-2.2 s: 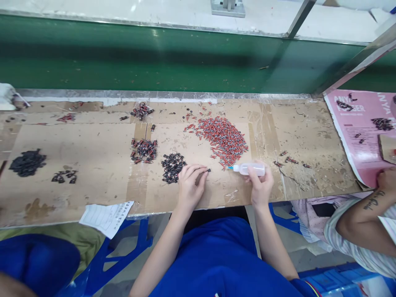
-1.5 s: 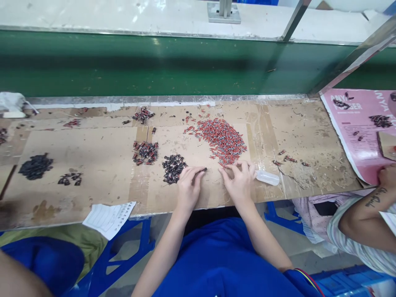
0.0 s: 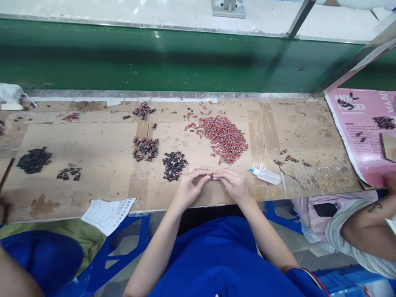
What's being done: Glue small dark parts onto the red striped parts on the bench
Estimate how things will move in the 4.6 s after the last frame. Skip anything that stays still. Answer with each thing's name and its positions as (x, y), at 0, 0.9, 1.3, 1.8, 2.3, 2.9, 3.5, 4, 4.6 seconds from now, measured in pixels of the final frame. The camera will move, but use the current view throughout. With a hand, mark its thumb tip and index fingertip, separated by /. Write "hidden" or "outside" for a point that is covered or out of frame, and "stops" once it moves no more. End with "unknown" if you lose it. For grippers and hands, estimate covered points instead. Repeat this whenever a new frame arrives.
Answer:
clear glue bottle with blue tip: (267, 177) (267, 177) (267, 177) (266, 176) (266, 175) (279, 177) (248, 175) (238, 176) (239, 176)
small dark part: (211, 175) (217, 174) (216, 174) (194, 165) hidden hidden hidden hidden hidden
small red striped part: (213, 175) (219, 174) (218, 174) (196, 165) hidden hidden hidden hidden hidden
left hand: (210, 177)/(213, 175) (214, 176)/(217, 174) (218, 176)/(218, 174) (192, 167)/(192, 165) (144, 152)/(149, 147) (164, 157)/(180, 155) (213, 179)/(214, 172) stops
right hand: (217, 176)/(211, 180) (219, 177)/(219, 174) (220, 177)/(218, 175) (244, 172)/(243, 164) (258, 177)/(260, 166) (278, 177)/(278, 172) (244, 170)/(244, 176) (233, 171)/(234, 177) (235, 171)/(235, 176)

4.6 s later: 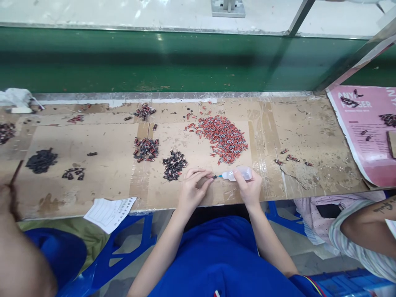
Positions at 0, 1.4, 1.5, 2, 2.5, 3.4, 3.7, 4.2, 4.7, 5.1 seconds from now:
clear glue bottle with blue tip: (238, 175) (263, 173) (263, 173) (263, 173) (263, 173) (263, 173) (263, 173) (260, 171) (271, 170) (267, 173)
small dark part: (215, 177) (209, 174) (208, 173) (205, 169) (206, 169) (208, 173) (209, 177) (151, 155) hidden hidden
small red striped part: hidden hidden hidden (214, 155) (208, 168) (209, 172) (211, 177) (152, 155) hidden hidden
left hand: (212, 178)/(213, 173) (205, 175)/(208, 174) (204, 175)/(206, 173) (201, 171)/(205, 169) (203, 172)/(206, 170) (207, 175)/(208, 173) (209, 179)/(210, 177) (149, 158)/(151, 156) (172, 151)/(178, 152) (191, 166)/(195, 165)
right hand: (234, 170)/(234, 175) (225, 159)/(223, 159) (216, 154)/(215, 156) (214, 155)/(211, 158) (209, 169)/(207, 170) (208, 173)/(208, 173) (209, 178)/(211, 180) (249, 175)/(256, 159) (271, 171)/(266, 161) (267, 173)/(261, 169)

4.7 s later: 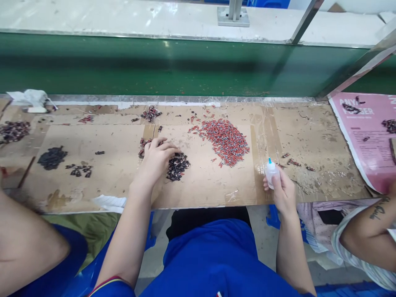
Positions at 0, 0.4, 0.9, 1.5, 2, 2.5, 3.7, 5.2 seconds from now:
clear glue bottle with blue tip: (272, 174) (268, 177) (241, 177) (237, 176) (236, 177) (248, 177) (263, 173) (263, 173)
small dark part: hidden (198, 167) (214, 178) (215, 179) (215, 179) (215, 179) (207, 171) (217, 182)
small red striped part: hidden hidden hidden hidden hidden hidden (209, 169) (218, 182)
left hand: (175, 152)/(181, 154) (194, 167)/(198, 167) (210, 180)/(214, 175) (210, 178)/(214, 178) (210, 178)/(213, 178) (210, 178)/(214, 176) (206, 174)/(207, 173) (220, 186)/(218, 183)
right hand: (272, 174)/(267, 165) (268, 177)/(262, 172) (237, 174)/(238, 177) (233, 174)/(234, 178) (232, 175)/(234, 179) (245, 174)/(247, 174) (211, 167)/(210, 168) (224, 184)/(216, 185)

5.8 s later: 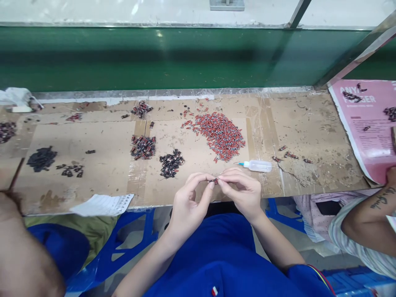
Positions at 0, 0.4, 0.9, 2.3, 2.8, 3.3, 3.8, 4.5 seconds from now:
clear glue bottle with blue tip: (258, 167) (258, 167) (254, 165) (250, 174) (239, 173) (236, 173) (236, 173) (249, 171)
small dark part: (215, 181) (208, 179) (134, 145) hidden hidden hidden hidden hidden
small red striped part: (217, 181) (209, 179) (135, 145) hidden hidden hidden hidden hidden
left hand: (211, 184)/(214, 180) (210, 182)/(211, 180) (137, 150)/(137, 143) (211, 175)/(214, 178) (209, 176)/(211, 172) stops
right hand: (219, 181)/(216, 183) (212, 182)/(206, 179) (249, 172)/(252, 156) (248, 170)/(244, 171) (235, 169)/(233, 172) (230, 170)/(229, 173) (232, 170)/(231, 173) (246, 168)/(246, 170)

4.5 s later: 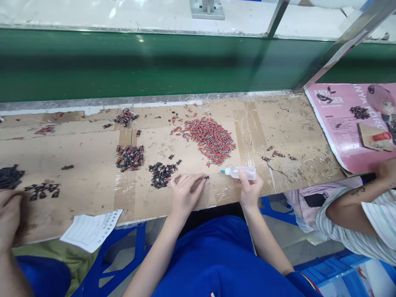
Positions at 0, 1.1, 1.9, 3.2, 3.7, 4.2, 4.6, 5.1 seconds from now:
clear glue bottle with blue tip: (241, 172) (244, 176) (244, 176) (244, 176) (242, 170) (243, 170) (244, 169) (227, 176)
small dark part: (207, 177) (202, 171) (207, 180) (203, 181) hidden hidden hidden hidden
small red striped part: hidden hidden (216, 178) (204, 180) hidden hidden hidden hidden
left hand: (203, 179)/(205, 177) (201, 169)/(201, 171) (204, 181)/(204, 180) (201, 182)/(198, 180) (152, 151)/(159, 151) (170, 157)/(174, 157) (204, 178)/(206, 179) (201, 182)/(201, 174)
right hand: (238, 170)/(238, 171) (204, 171)/(200, 169) (216, 178)/(214, 176) (208, 182)/(205, 180) (237, 171)/(241, 164) (242, 172)/(244, 167) (246, 166)/(240, 168) (222, 173)/(225, 177)

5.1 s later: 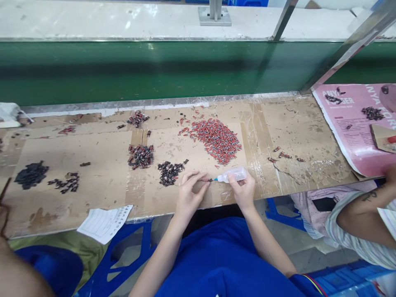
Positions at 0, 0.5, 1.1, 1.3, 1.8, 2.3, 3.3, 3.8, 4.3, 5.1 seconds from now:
clear glue bottle with blue tip: (233, 176) (231, 174) (231, 174) (232, 174) (251, 170) stops
small dark part: (210, 180) (210, 179) (210, 180) (211, 180) (209, 181) (204, 176) (201, 174) (204, 178) (205, 180) (195, 177)
small red striped part: hidden hidden hidden hidden hidden (214, 163) (203, 174) (206, 178) (207, 180) (196, 177)
left hand: (207, 182)/(206, 175) (208, 182)/(207, 176) (208, 182)/(207, 176) (207, 182)/(206, 176) (205, 180)/(208, 180) (200, 177)/(205, 175) (198, 176)/(202, 175) (201, 179)/(205, 178) (202, 183)/(205, 180) (190, 179)/(191, 176)
right hand: (228, 174)/(230, 177) (227, 172)/(229, 176) (226, 173)/(228, 177) (228, 172)/(229, 175) (248, 168)/(260, 162) (217, 166)/(215, 166) (205, 177)/(200, 175) (205, 180)/(204, 178) (208, 182)/(205, 180) (208, 182)/(206, 171)

